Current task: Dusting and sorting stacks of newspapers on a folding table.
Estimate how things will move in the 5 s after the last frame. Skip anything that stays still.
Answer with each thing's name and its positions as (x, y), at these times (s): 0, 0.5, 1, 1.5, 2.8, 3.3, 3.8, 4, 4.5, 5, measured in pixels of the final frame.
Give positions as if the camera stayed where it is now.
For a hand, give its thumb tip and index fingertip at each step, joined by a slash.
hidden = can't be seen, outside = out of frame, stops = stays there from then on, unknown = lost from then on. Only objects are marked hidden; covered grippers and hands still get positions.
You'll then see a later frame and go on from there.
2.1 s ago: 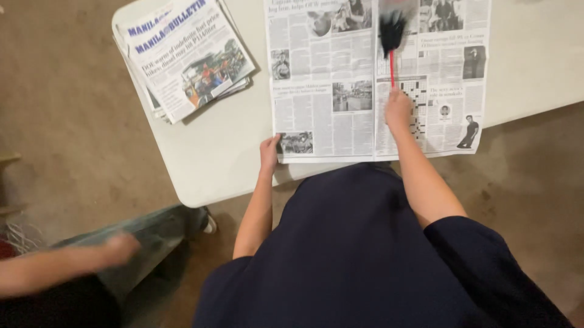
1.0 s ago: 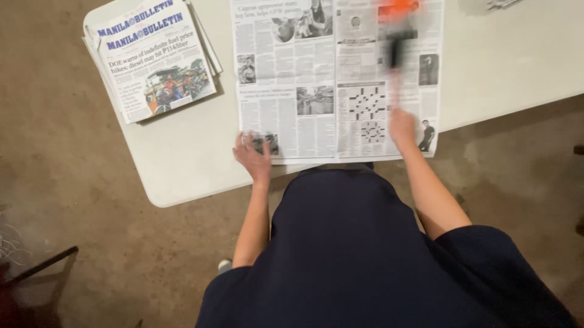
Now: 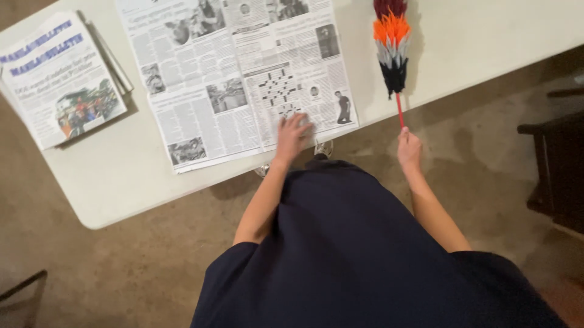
multicolored feather duster: (392, 56) (383, 64) (355, 41) (228, 115) (283, 22) (282, 36) stops
newspaper with 'Marcos suspends fare hike' headline: (241, 73) (247, 72) (221, 78) (214, 67) (204, 68) (220, 67) (231, 90) (218, 85) (235, 78) (203, 103)
left hand: (307, 133)/(311, 123) (325, 119)/(325, 116) (227, 136)/(225, 133) (189, 143)/(191, 143) (184, 153)/(182, 155) (198, 148)/(190, 143) (184, 158)/(182, 149) (171, 149)/(171, 140) (218, 139)/(198, 122) (227, 154)/(220, 122)
right hand: (405, 127)/(402, 142) (401, 129)/(393, 148) (380, 109)/(373, 129) (306, 143)/(311, 143) (316, 94)/(322, 103) (283, 121)/(292, 101) (268, 124)/(256, 114) (262, 62)/(261, 42) (287, 102)/(303, 82) (241, 124)/(240, 118)

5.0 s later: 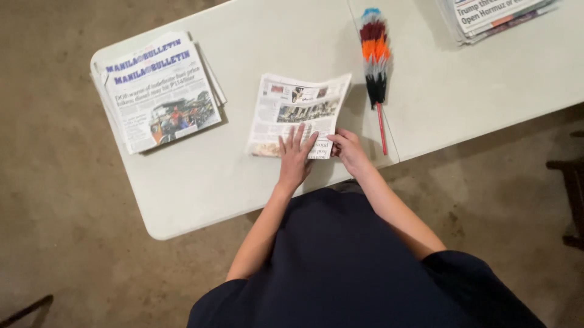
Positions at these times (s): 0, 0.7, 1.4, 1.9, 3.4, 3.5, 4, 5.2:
newspaper with 'Marcos suspends fare hike' headline: (297, 115) (427, 85) outside outside hidden hidden outside outside
newspaper with 'DOE warns' headline: (164, 98) (164, 98) (164, 98) (164, 98) (278, 113) (292, 115) (347, 125) (374, 87)
left hand: (310, 164)/(313, 132) (357, 80)/(355, 81) (463, 42)/(451, 35) (461, 103)/(460, 85) (315, 155)/(314, 146) (312, 146)/(315, 137) (292, 117)/(283, 110) (365, 84)/(361, 81)
right hand: (330, 136)/(326, 131) (440, 118)/(448, 101) outside (503, 42)/(525, 19) (318, 118)/(315, 122) (333, 128)/(333, 123) (386, 127)/(384, 122) (397, 84)/(401, 48)

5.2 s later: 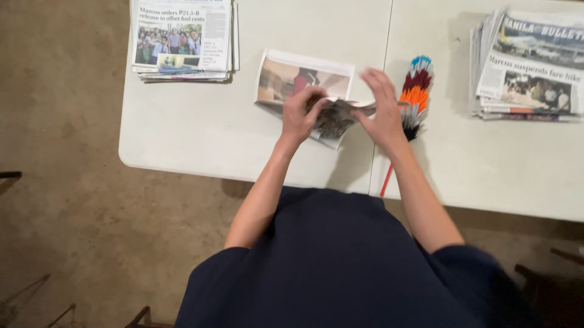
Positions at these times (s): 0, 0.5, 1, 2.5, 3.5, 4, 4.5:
multicolored feather duster: (411, 118) (411, 118) (411, 118) (305, 103) (317, 149) (323, 150) (377, 91)
newspaper with 'DOE warns' headline: (321, 102) (352, 77) (336, 79) (341, 92) stops
left hand: (324, 99)/(322, 95) (295, 125)/(297, 111) (288, 68)/(286, 53) (275, 150)/(286, 129) (285, 154)/(281, 139) (285, 156)/(283, 142) (313, 161)/(317, 151)
right hand: (355, 112)/(366, 79) (390, 33)/(381, 30) unknown

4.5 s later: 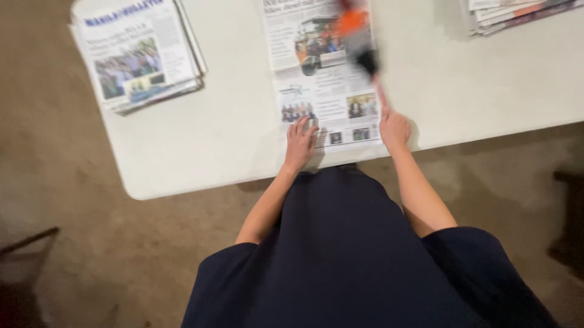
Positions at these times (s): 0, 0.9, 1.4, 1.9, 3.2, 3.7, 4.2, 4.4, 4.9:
multicolored feather duster: (359, 42) (420, 36) (343, 76) (291, 96) (266, 28) (285, 48) (284, 21) (216, 21) (390, 18)
newspaper with 'DOE warns' headline: (324, 64) (320, 58) (278, 66) (280, 62) (270, 54) (272, 55) (272, 55) (273, 57) (277, 54)
left hand: (314, 141)/(315, 130) (341, 122)/(343, 117) (235, 129)/(232, 122) (212, 154)/(221, 148) (209, 147)/(225, 147) (209, 145)/(226, 147) (211, 146)/(223, 146) stops
right hand: (383, 112)/(384, 121) (428, 112)/(421, 131) (394, 121)/(395, 133) (345, 139)/(349, 145) (314, 85)/(323, 95) (320, 114)/(325, 123) (302, 89)/(305, 103) (265, 82)/(269, 95) (376, 92)/(372, 106)

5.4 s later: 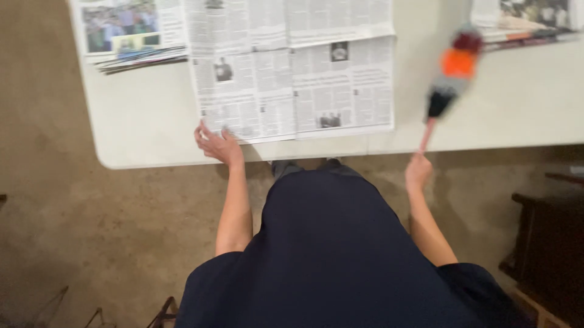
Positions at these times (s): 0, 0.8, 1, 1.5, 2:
multicolored feather duster: (449, 84) (424, 88) (417, 89) (408, 65) (386, 57)
newspaper with 'DOE warns' headline: (290, 49) (290, 49) (292, 57) (301, 68) (304, 59)
left hand: (226, 134)/(206, 124) (373, 135)/(371, 133) (373, 131)/(372, 129) (276, 111)/(270, 103) (206, 153)/(214, 142)
right hand: (419, 151)/(411, 162) (429, 155)/(426, 168) (426, 155)/(423, 168) (415, 139)/(411, 154) (382, 127)/(380, 138)

